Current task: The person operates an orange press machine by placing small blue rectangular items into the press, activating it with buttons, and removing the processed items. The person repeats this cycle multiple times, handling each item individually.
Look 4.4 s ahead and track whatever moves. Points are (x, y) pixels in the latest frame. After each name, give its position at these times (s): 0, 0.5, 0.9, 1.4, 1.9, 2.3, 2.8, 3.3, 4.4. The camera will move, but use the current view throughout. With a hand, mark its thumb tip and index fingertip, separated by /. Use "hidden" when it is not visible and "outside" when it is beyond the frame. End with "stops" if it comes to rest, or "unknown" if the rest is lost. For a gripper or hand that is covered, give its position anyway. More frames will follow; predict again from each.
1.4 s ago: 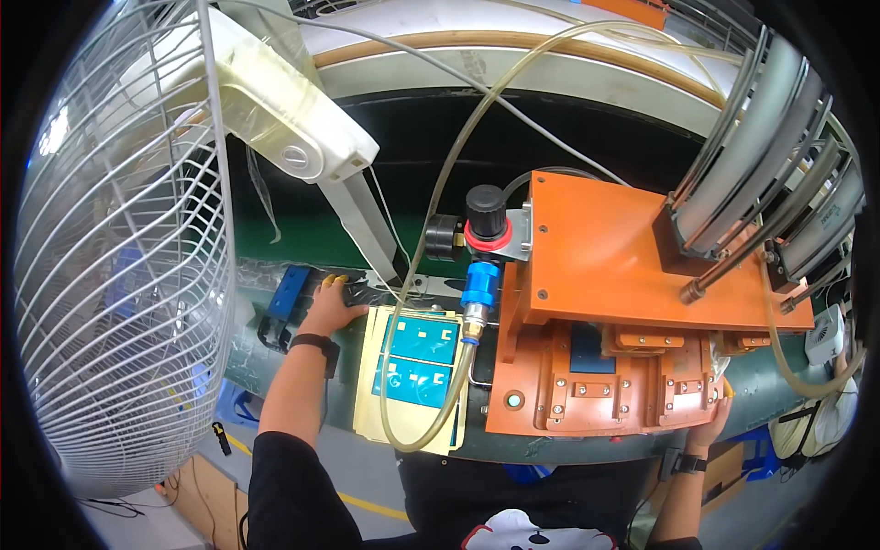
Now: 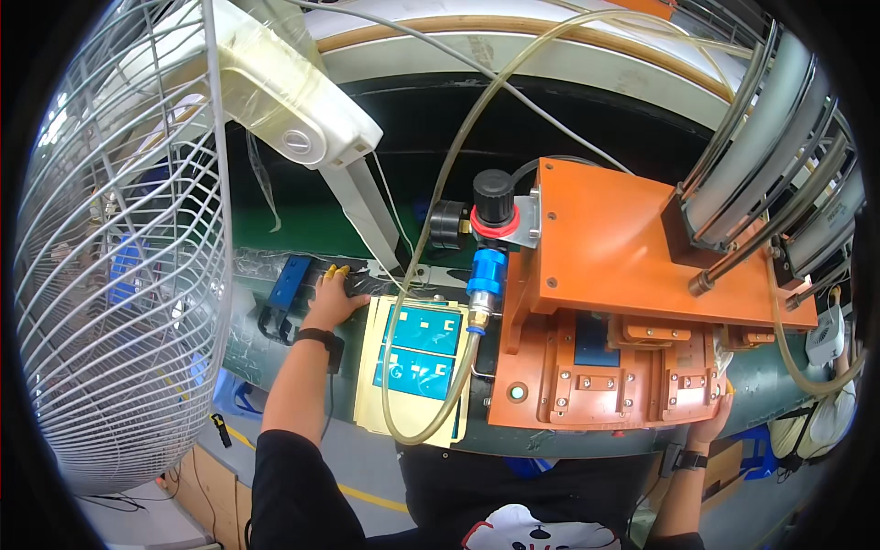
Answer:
blue and black rectangular casing: (355, 283) (359, 245) (349, 240) (338, 234) (335, 283) stops
left hand: (367, 302)/(346, 269) (370, 250)/(364, 231) (391, 253)/(391, 241) (329, 251)/(327, 247) (304, 320)/(300, 317) (302, 365)/(298, 362) (448, 429)/(436, 409) (499, 373)/(496, 350) (467, 383)/(475, 366)
right hand: (730, 395)/(722, 373) (729, 398)/(722, 376) (728, 400)/(722, 378) (727, 396)/(719, 375) (721, 391)/(715, 375) (714, 391)/(711, 372) (713, 388)/(708, 372) (720, 387)/(714, 368) (713, 393)/(712, 374)

